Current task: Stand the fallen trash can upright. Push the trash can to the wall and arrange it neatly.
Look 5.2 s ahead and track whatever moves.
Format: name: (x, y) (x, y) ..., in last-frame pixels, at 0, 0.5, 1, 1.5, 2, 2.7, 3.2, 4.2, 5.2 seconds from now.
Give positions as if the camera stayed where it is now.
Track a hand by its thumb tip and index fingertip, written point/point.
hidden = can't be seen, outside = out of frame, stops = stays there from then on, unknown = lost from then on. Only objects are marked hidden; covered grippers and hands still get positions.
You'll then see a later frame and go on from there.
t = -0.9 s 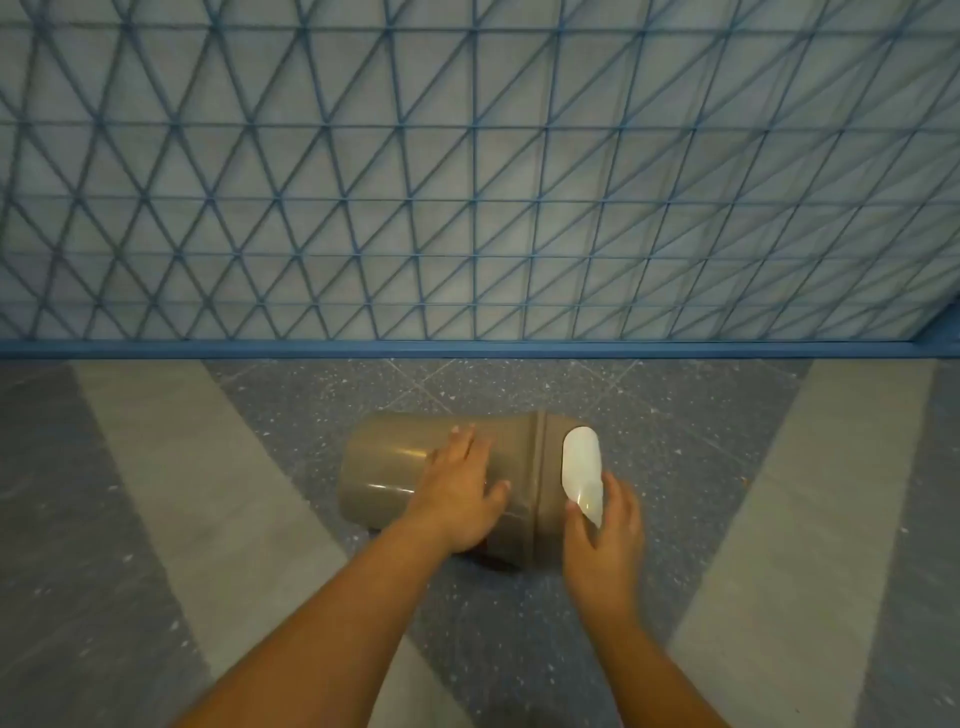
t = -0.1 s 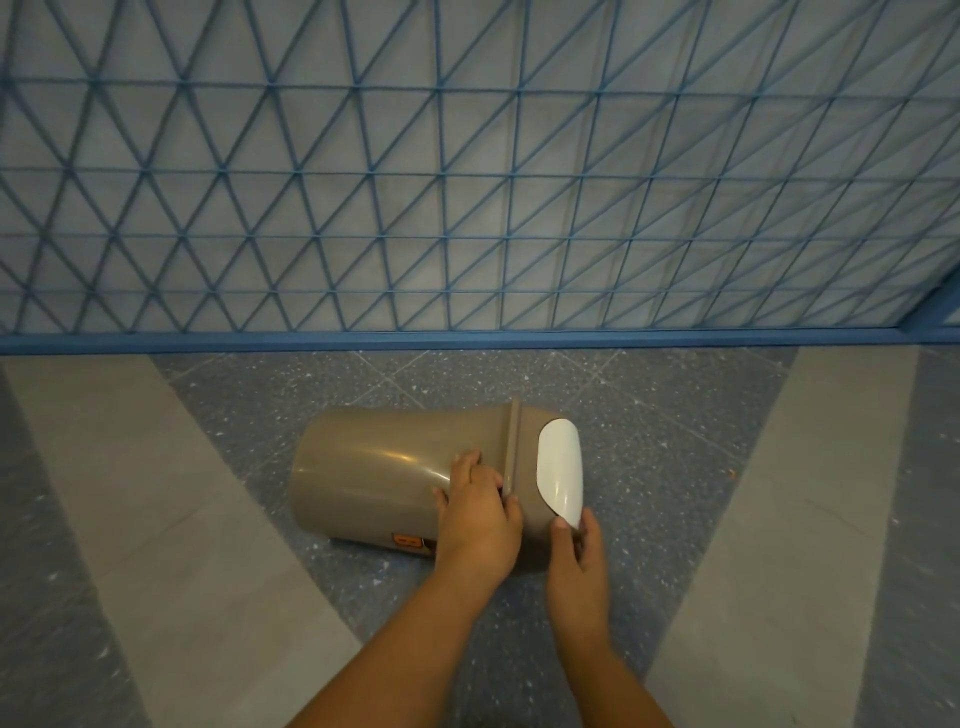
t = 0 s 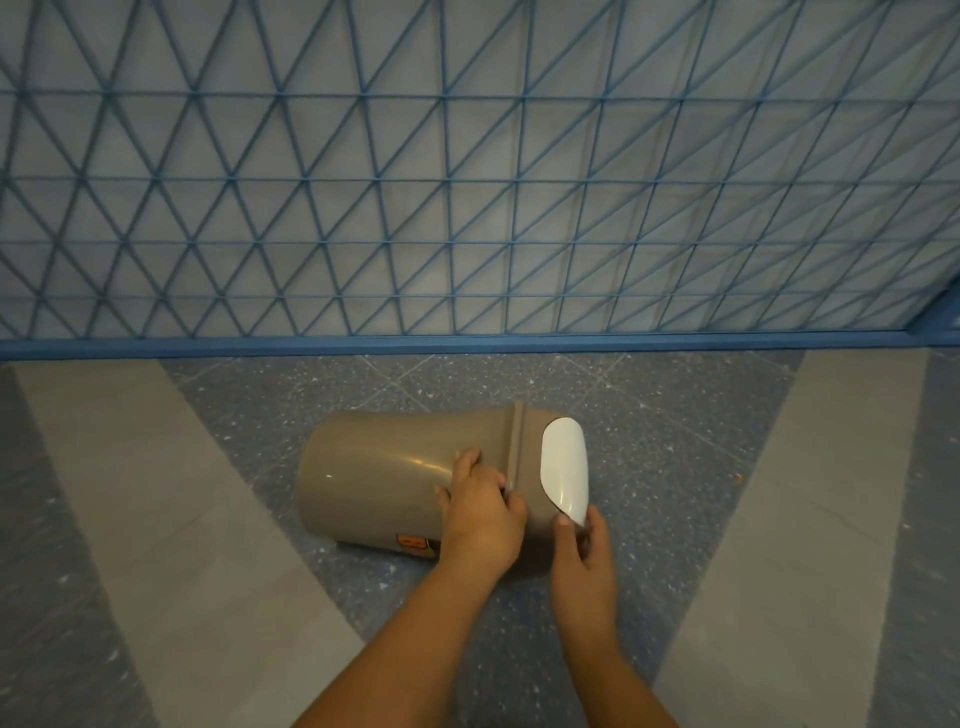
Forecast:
brown trash can with white swing lid: (446, 483) (409, 421) (363, 422) (371, 420) (384, 417) (381, 408) (388, 408) (419, 407) (503, 325)
left hand: (510, 486)/(507, 494) (376, 398)/(379, 410) (301, 450)/(320, 439) (305, 444)/(320, 433) (291, 437)/(297, 433) (383, 477)/(362, 475) (347, 471)/(339, 462) (340, 438)/(335, 427) (443, 336)/(443, 329)
right hand: (561, 517)/(582, 497) (434, 408)/(459, 334) (338, 443)/(316, 373) (471, 374)/(472, 352) (476, 417)/(464, 419) (501, 391)/(494, 399) (492, 383)/(484, 389) (504, 430)/(495, 432) (566, 333)/(561, 333)

